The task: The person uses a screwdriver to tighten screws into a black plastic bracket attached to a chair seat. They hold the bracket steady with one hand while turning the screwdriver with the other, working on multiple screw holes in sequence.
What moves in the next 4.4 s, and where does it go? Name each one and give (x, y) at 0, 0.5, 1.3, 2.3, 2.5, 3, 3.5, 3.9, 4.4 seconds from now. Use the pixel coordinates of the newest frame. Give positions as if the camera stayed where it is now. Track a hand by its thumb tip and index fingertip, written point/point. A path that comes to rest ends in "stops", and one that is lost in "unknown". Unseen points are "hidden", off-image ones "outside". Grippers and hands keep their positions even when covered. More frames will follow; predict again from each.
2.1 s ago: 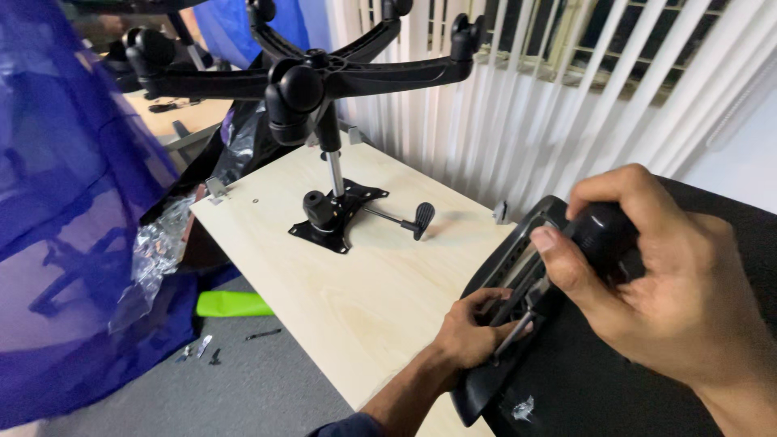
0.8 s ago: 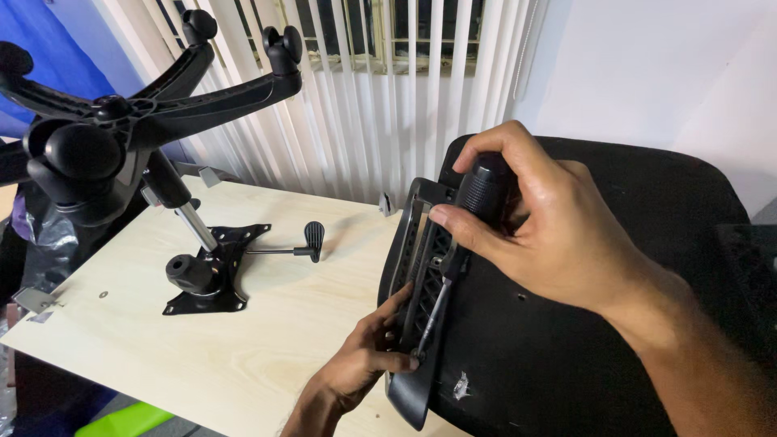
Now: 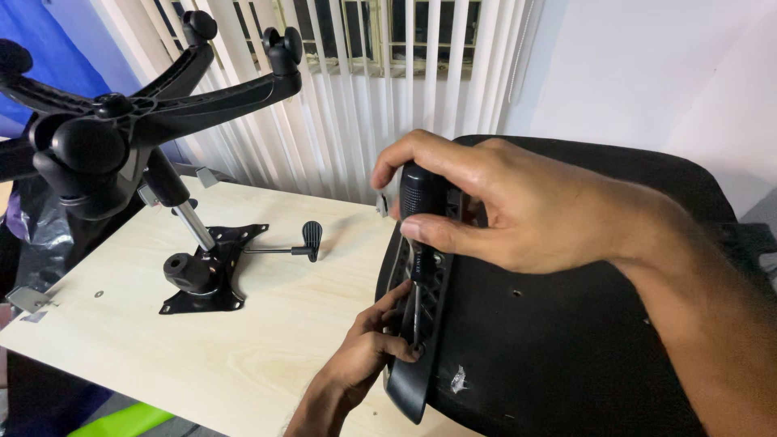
black-handled screwdriver: (421, 243) (430, 259) (421, 243) (442, 240) (448, 243) (441, 261) (440, 265) (430, 276) (441, 271)
left hand: (408, 357)/(407, 287) (400, 349)/(408, 286) (408, 351)/(414, 282) (409, 347)/(414, 284) (413, 325)/(416, 282) (401, 317)/(394, 315) (404, 350)/(403, 310) (403, 344)/(399, 314) (411, 346)/(398, 312)
right hand: (404, 242)/(377, 193) (398, 247)/(409, 207) (390, 247)/(410, 205) (427, 260)/(414, 200) (440, 251)/(422, 187) (437, 266)/(432, 210) (434, 278)/(426, 215) (409, 288)/(418, 232) (440, 277)/(439, 215)

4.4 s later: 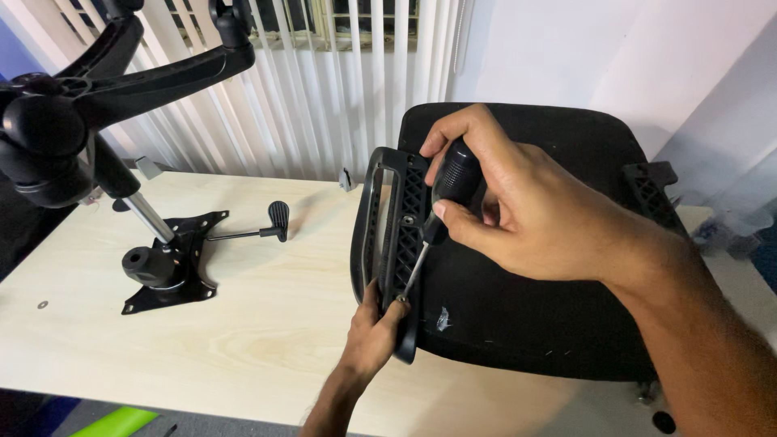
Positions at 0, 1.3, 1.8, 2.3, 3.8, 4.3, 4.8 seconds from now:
black-handled screwdriver: (441, 210) (438, 207) (428, 206) (429, 209) (447, 180) (439, 186) (429, 190)
right hand: (440, 217)/(434, 156) (425, 213)/(436, 177) (419, 222)/(408, 173) (416, 218)/(421, 184) (434, 175)/(442, 123) (425, 176)/(433, 126) (416, 175)/(417, 120)

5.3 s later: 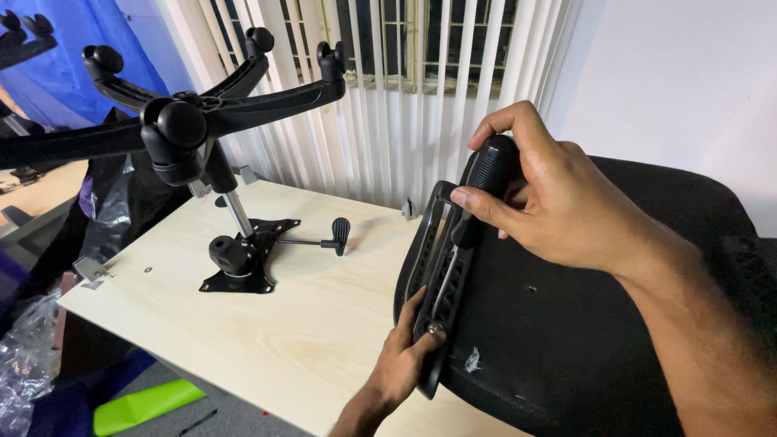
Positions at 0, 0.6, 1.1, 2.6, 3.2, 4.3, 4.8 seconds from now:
black-handled screwdriver: (475, 212) (471, 221) (463, 221) (450, 231) (464, 227) (453, 226) (467, 223)
left hand: (439, 337)/(424, 288) (440, 331)/(422, 290) (443, 331)/(422, 289) (445, 325)/(426, 287) (446, 327)/(425, 288) (455, 318)/(432, 285) (458, 323)/(434, 290)
right hand: (462, 196)/(481, 151) (462, 218)/(466, 168) (455, 223)/(451, 176) (438, 233)/(430, 180) (436, 212)/(460, 178) (427, 216)/(446, 186) (446, 216)/(466, 162)

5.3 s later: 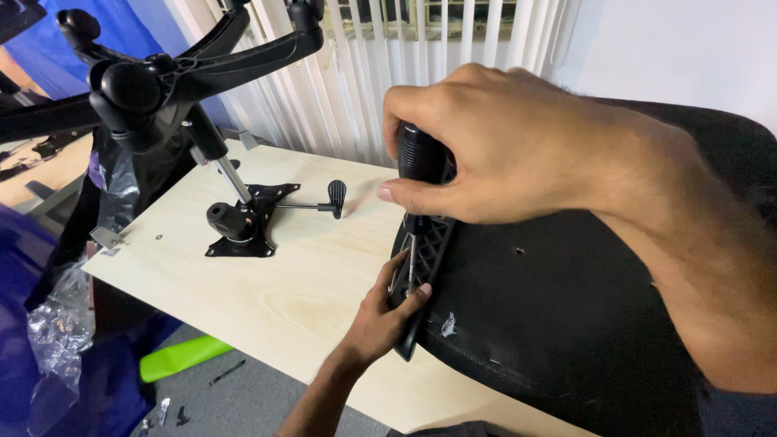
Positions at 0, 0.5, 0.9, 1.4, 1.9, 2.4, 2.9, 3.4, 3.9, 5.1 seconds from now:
black-handled screwdriver: (418, 197) (416, 206) (406, 196) (411, 190) (427, 173) (439, 176) (432, 182) (432, 189) (426, 192) (421, 209)
left hand: (427, 287)/(408, 251) (427, 289)/(407, 254) (428, 291)/(403, 254) (410, 303)/(409, 287) (441, 304)/(411, 243) (423, 299)/(417, 279) (439, 327)/(398, 263) (415, 290)/(432, 278) (440, 300)/(423, 262) (410, 299)/(416, 295)
right hand: (393, 202)/(416, 160) (383, 208)/(405, 159) (378, 197)/(391, 142) (398, 191)/(373, 131) (409, 170)/(402, 113) (433, 169)/(422, 129) (430, 186)/(407, 145) (430, 190)/(421, 163) (416, 196)/(396, 159) (413, 217)/(392, 181)

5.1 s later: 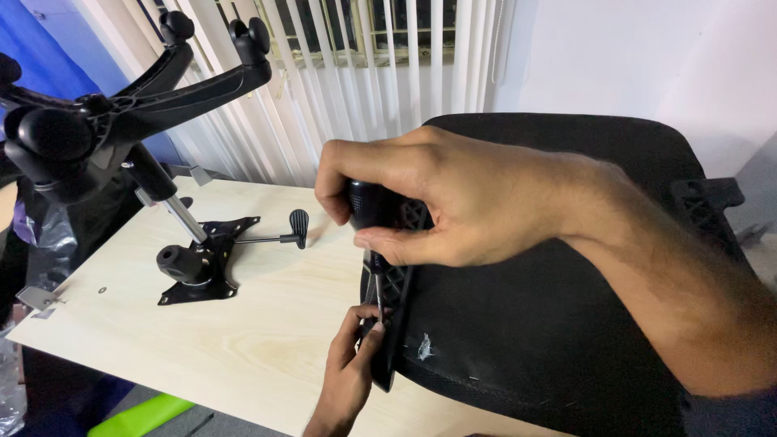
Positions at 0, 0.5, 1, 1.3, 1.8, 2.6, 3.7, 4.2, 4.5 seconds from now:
black-handled screwdriver: (374, 243) (371, 221) (371, 219) (368, 222) (371, 220) (373, 245) (360, 197) (340, 267) (334, 257)
left hand: (380, 325)/(386, 319) (379, 323)/(386, 315) (378, 324)/(386, 319) (380, 323)/(387, 317) (390, 324)/(385, 318) (396, 310)/(391, 322) stops
right hand: (367, 252)/(341, 217) (360, 233)/(321, 182) (357, 234)/(328, 183) (356, 235)/(331, 188) (349, 231)/(339, 182) (343, 232)/(336, 218) (307, 154)/(331, 231) (283, 216)/(297, 256) (280, 201)/(317, 262)

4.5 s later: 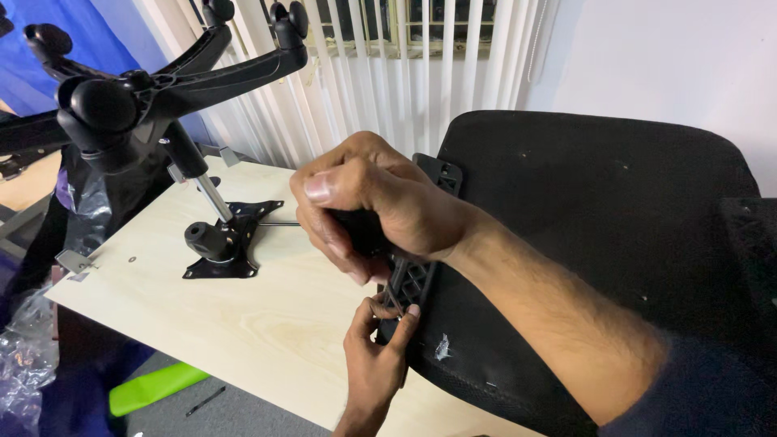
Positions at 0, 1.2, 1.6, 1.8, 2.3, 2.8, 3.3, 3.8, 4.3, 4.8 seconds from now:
black-handled screwdriver: (367, 243) (390, 230) (389, 240) (386, 228) (393, 231) (401, 234) (398, 240) (387, 276) (385, 241) (394, 251)
right hand: (318, 182)/(348, 247) (345, 177)/(354, 182) (345, 189)/(379, 201) (344, 163)/(385, 184) (363, 234)/(400, 189) (363, 182)/(423, 191) (368, 186)/(430, 178) (351, 264)/(392, 238) (350, 229)/(380, 218) (366, 239)/(385, 219)

